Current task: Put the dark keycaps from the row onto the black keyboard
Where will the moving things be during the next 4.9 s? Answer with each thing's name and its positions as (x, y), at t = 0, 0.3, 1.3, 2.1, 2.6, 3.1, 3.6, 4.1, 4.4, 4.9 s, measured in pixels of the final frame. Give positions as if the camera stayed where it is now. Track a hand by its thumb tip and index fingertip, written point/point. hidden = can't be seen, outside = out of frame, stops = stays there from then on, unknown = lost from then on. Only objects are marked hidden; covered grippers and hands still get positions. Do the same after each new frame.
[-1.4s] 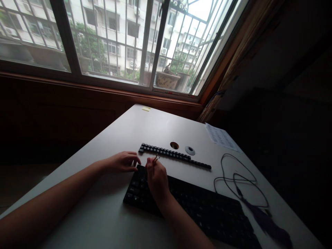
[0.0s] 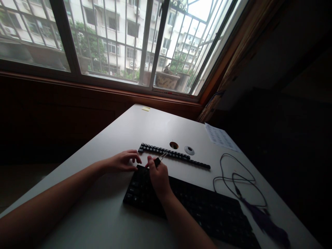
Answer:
wire keycap puller with black handle: (157, 162) (159, 161) (163, 160) (163, 160) (163, 160) (164, 160) (164, 160) (162, 161) (155, 163) (154, 164)
dark keycap: (142, 168) (142, 167) (140, 157) (140, 158) (140, 158) (140, 157) (140, 157) (140, 158) (140, 160) (141, 161)
left hand: (138, 170)/(141, 165) (141, 172)/(145, 164) (140, 162)/(142, 157) (140, 163)/(140, 157) unknown
right hand: (150, 158)/(147, 168) (153, 156)/(150, 162) (158, 155)/(156, 161) (158, 155)/(156, 160) (159, 155)/(156, 160) (161, 156)/(158, 160) (162, 156)/(158, 159) (157, 156)/(154, 158) (147, 160)/(145, 158) (144, 162)/(144, 160)

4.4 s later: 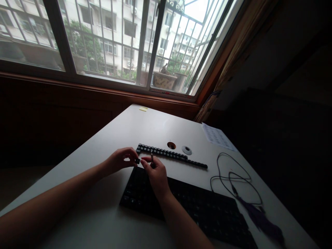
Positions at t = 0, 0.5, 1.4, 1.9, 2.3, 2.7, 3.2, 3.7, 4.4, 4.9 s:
wire keycap puller with black handle: (152, 164) (151, 165) (152, 158) hidden hidden hidden (147, 156) stops
dark keycap: (137, 161) (138, 163) (145, 158) (145, 158) (143, 155) (142, 154) stops
left hand: (137, 166)/(137, 159) (138, 166)/(137, 161) (133, 152)/(136, 151) (132, 154)/(136, 152) (132, 155)/(137, 152) stops
right hand: (144, 161)/(142, 159) (141, 163)/(141, 161) (146, 159)/(147, 159) (146, 158)/(147, 157) (144, 156)/(146, 154) (144, 154)/(145, 151) (146, 159)/(142, 153) stops

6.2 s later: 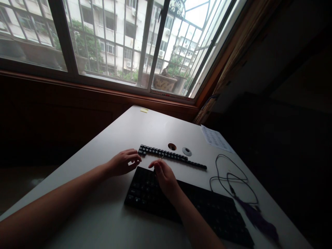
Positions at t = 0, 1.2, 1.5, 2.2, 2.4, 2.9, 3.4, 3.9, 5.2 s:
wire keycap puller with black handle: (158, 168) (162, 170) (164, 169) (164, 169) (166, 169) (175, 167) (175, 166) stops
dark keycap: hidden hidden hidden (150, 174) (151, 174) (144, 162) (144, 162) (144, 162) (144, 158)
left hand: (138, 162)/(141, 163) (140, 170)/(144, 170) (145, 167)/(148, 164) (149, 172)/(151, 165) (149, 174)/(151, 165) (145, 161)/(145, 157) (145, 162)/(145, 157) (145, 163)/(145, 158) (144, 159)/(143, 156)
right hand: (157, 163)/(150, 168) (153, 172)/(155, 176) (155, 171)/(155, 173) (155, 172)/(154, 171) (156, 173)/(155, 172) (168, 163)/(164, 167) (167, 162)/(164, 163) (166, 163)/(162, 164) (165, 163)/(161, 165)

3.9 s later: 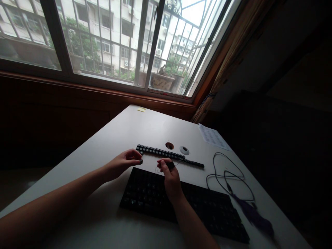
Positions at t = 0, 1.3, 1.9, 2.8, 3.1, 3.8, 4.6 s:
left hand: (141, 162)/(141, 158) (140, 158)/(139, 155) (139, 158)/(138, 155) (139, 157)/(137, 155) (139, 157)/(136, 155) (138, 156)/(134, 155) (141, 161)/(136, 159)

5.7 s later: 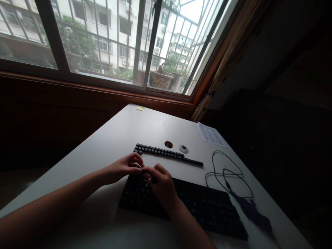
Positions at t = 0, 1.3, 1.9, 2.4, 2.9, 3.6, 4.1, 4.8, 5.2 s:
wire keycap puller with black handle: (153, 179) (151, 181) (152, 179) (152, 178) (153, 176) hidden hidden (153, 157) (151, 156)
dark keycap: (142, 170) (142, 171) (143, 170) (143, 170) (144, 169) (145, 155) stops
left hand: (141, 171)/(141, 164) (140, 172)/(141, 164) (141, 171)/(141, 164) (142, 170)/(142, 163) (141, 165)/(141, 162) (120, 151)/(125, 148) stops
right hand: (147, 175)/(142, 170) (148, 175)/(142, 170) (148, 173)/(143, 170) (148, 172)/(143, 170) (149, 171)/(144, 167) (147, 157)/(146, 155) (146, 156)/(146, 153) (149, 156)/(146, 153) (148, 154)/(145, 151)

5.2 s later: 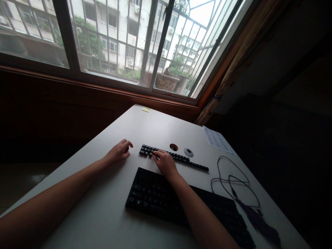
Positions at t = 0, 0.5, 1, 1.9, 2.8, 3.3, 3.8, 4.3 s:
wire keycap puller with black handle: (157, 158) (156, 158) (167, 159) (157, 178) (155, 180) (160, 178) (159, 179) (165, 175)
left hand: (127, 152)/(132, 149) (127, 152)/(133, 149) (128, 152)/(132, 150) (139, 171)/(141, 172) stops
right hand: (154, 156)/(151, 153) (152, 157)/(149, 155) (164, 155)/(159, 160) (151, 181)/(156, 185) (149, 181)/(153, 185) (153, 180)/(158, 186) (151, 180)/(156, 188) (156, 176)/(159, 182)

